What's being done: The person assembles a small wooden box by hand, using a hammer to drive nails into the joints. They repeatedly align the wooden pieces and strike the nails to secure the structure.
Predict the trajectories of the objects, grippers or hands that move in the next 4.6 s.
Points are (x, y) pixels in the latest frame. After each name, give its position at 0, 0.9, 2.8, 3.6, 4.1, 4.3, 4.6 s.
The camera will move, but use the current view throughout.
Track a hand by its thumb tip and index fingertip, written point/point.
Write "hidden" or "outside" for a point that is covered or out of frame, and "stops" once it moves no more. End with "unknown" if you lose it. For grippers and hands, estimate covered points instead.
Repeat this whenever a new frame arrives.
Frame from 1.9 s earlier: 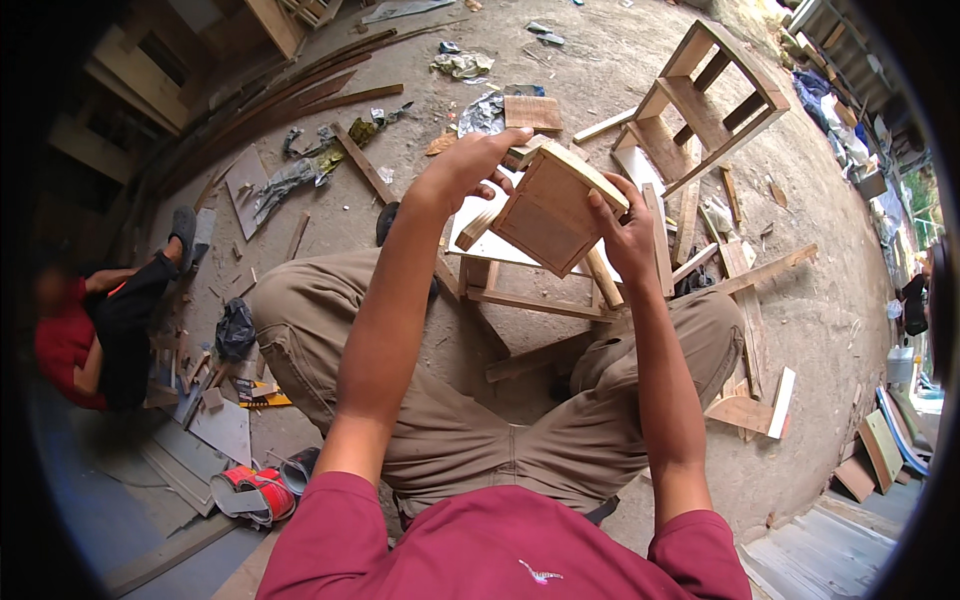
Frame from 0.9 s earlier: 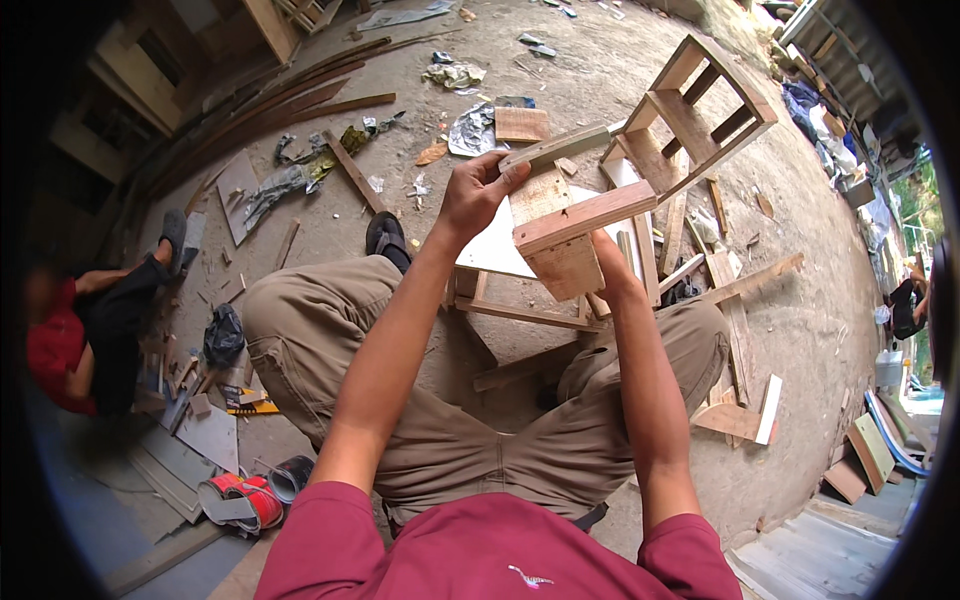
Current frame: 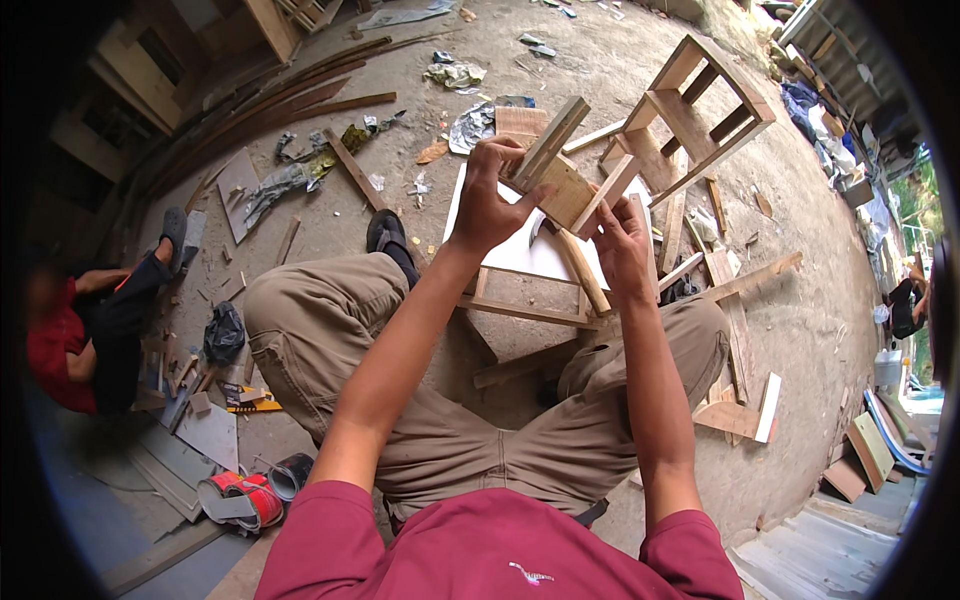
small wooden box with legs: (561, 183) (556, 186) (481, 209) (481, 173) (513, 210) (511, 214) (495, 196)
short grey-green wooden strip: (624, 252) (624, 252) (624, 252) (598, 216) (594, 251) (580, 235) (551, 213)
left hand: (550, 189)/(523, 158) (488, 131)/(511, 135) (445, 162)/(472, 174) (433, 165)/(449, 156) (453, 166)/(468, 180) (464, 149)/(468, 178) (442, 131)/(453, 155)
right hand: (609, 202)/(599, 192) (620, 205)/(604, 194) (558, 199)/(545, 209) (601, 198)/(595, 198) (586, 195)/(558, 214) (554, 209)/(553, 200) (541, 194)/(538, 192)

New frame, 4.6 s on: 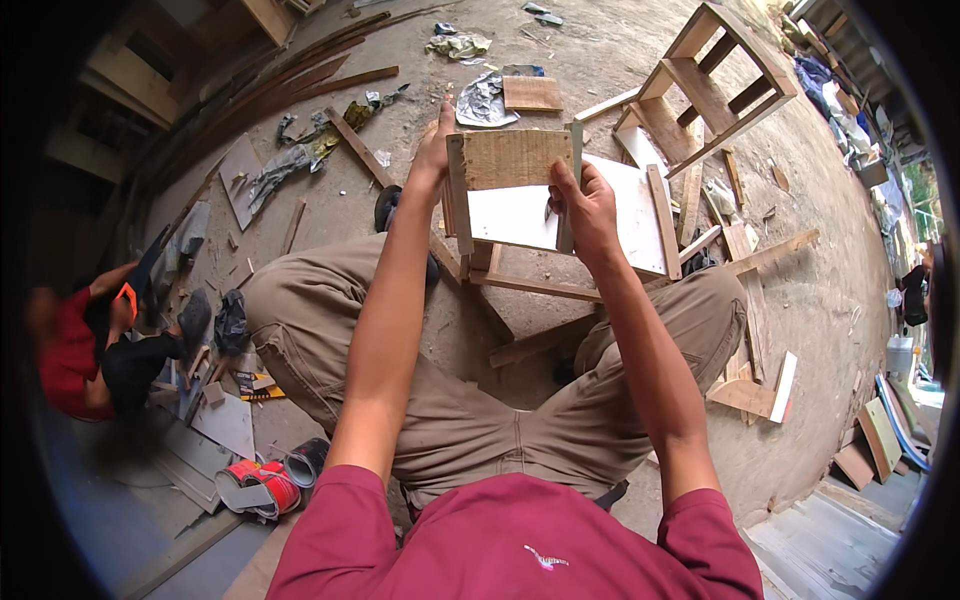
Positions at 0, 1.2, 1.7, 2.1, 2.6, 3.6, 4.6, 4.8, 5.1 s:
small wooden box with legs: (507, 168) (484, 165) (507, 169) (511, 171) (507, 169) (514, 171) (516, 165) stops
short grey-green wooden strip: (570, 186) (539, 196) (570, 198) (566, 198) (562, 196) (564, 196) (565, 195) (571, 194) (574, 194)
left hand: (447, 102)/(460, 127) (441, 126)/(434, 97) (469, 128)/(463, 104) (473, 127)/(467, 107) (469, 124)/(459, 108) (428, 170)/(454, 174) (439, 175)/(464, 180) (444, 177)/(462, 174) (454, 175)/(471, 173)
right hand: (556, 165)/(552, 163) (530, 210)/(545, 188) (559, 212)/(572, 186) (555, 217)/(559, 195) (558, 219)/(562, 191) (556, 221)/(563, 195) (544, 218)/(558, 197) stops

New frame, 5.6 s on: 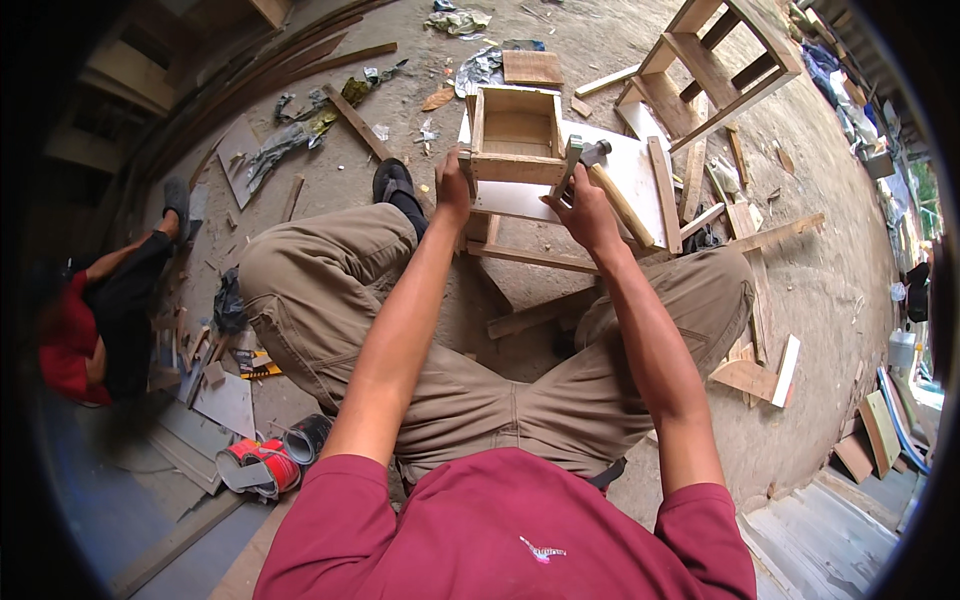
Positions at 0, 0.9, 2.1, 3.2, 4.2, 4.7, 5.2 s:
left hand: (454, 147)/(476, 149) (459, 154)/(486, 161) (460, 155)/(483, 157) (452, 153)/(482, 171) (451, 153)/(486, 167) stops

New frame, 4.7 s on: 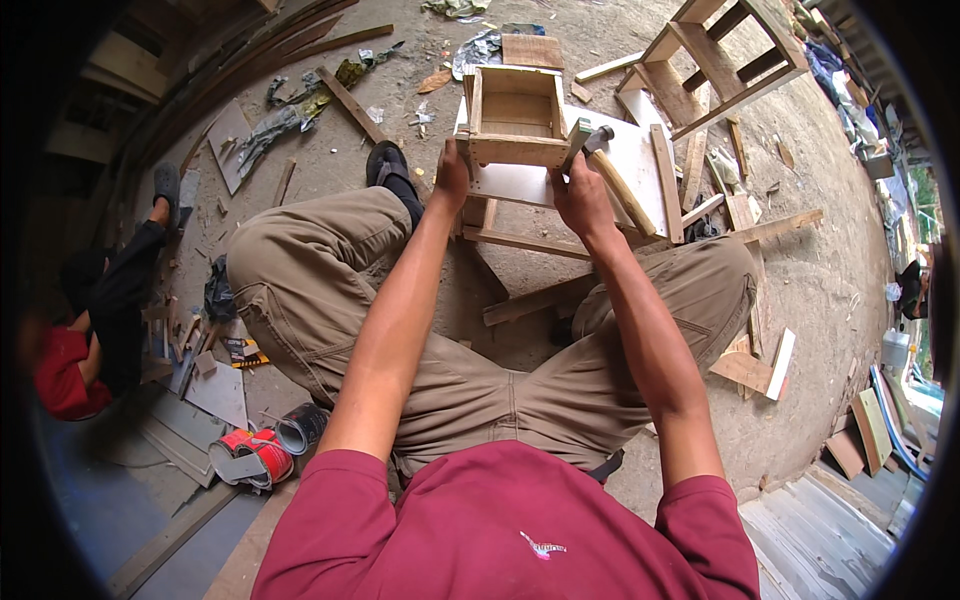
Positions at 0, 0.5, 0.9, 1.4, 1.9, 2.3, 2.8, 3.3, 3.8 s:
small wooden box with legs: (516, 115) (521, 115) (515, 116) (515, 115) (515, 114) (512, 112) (526, 111) (508, 90) (504, 129)
short grey-green wooden strip: (573, 147) (575, 147) (569, 145) (568, 147) (573, 141) (570, 139) (546, 142) (572, 113) (539, 104)
left hand: (442, 135)/(478, 146) (448, 135)/(482, 146) (443, 134)/(480, 142) (442, 132)/(483, 147) (444, 132)/(484, 147) (450, 144)/(454, 143) (523, 128)/(530, 118) (509, 115)/(505, 101) (491, 125)/(493, 112)
right hand: (553, 167)/(565, 152) (553, 169)/(575, 151) (544, 171)/(561, 144) (559, 150)/(566, 153) (551, 138)/(556, 151) (545, 133)/(554, 146) (540, 158)/(552, 162) (552, 135)/(566, 126) (564, 123)/(563, 95)

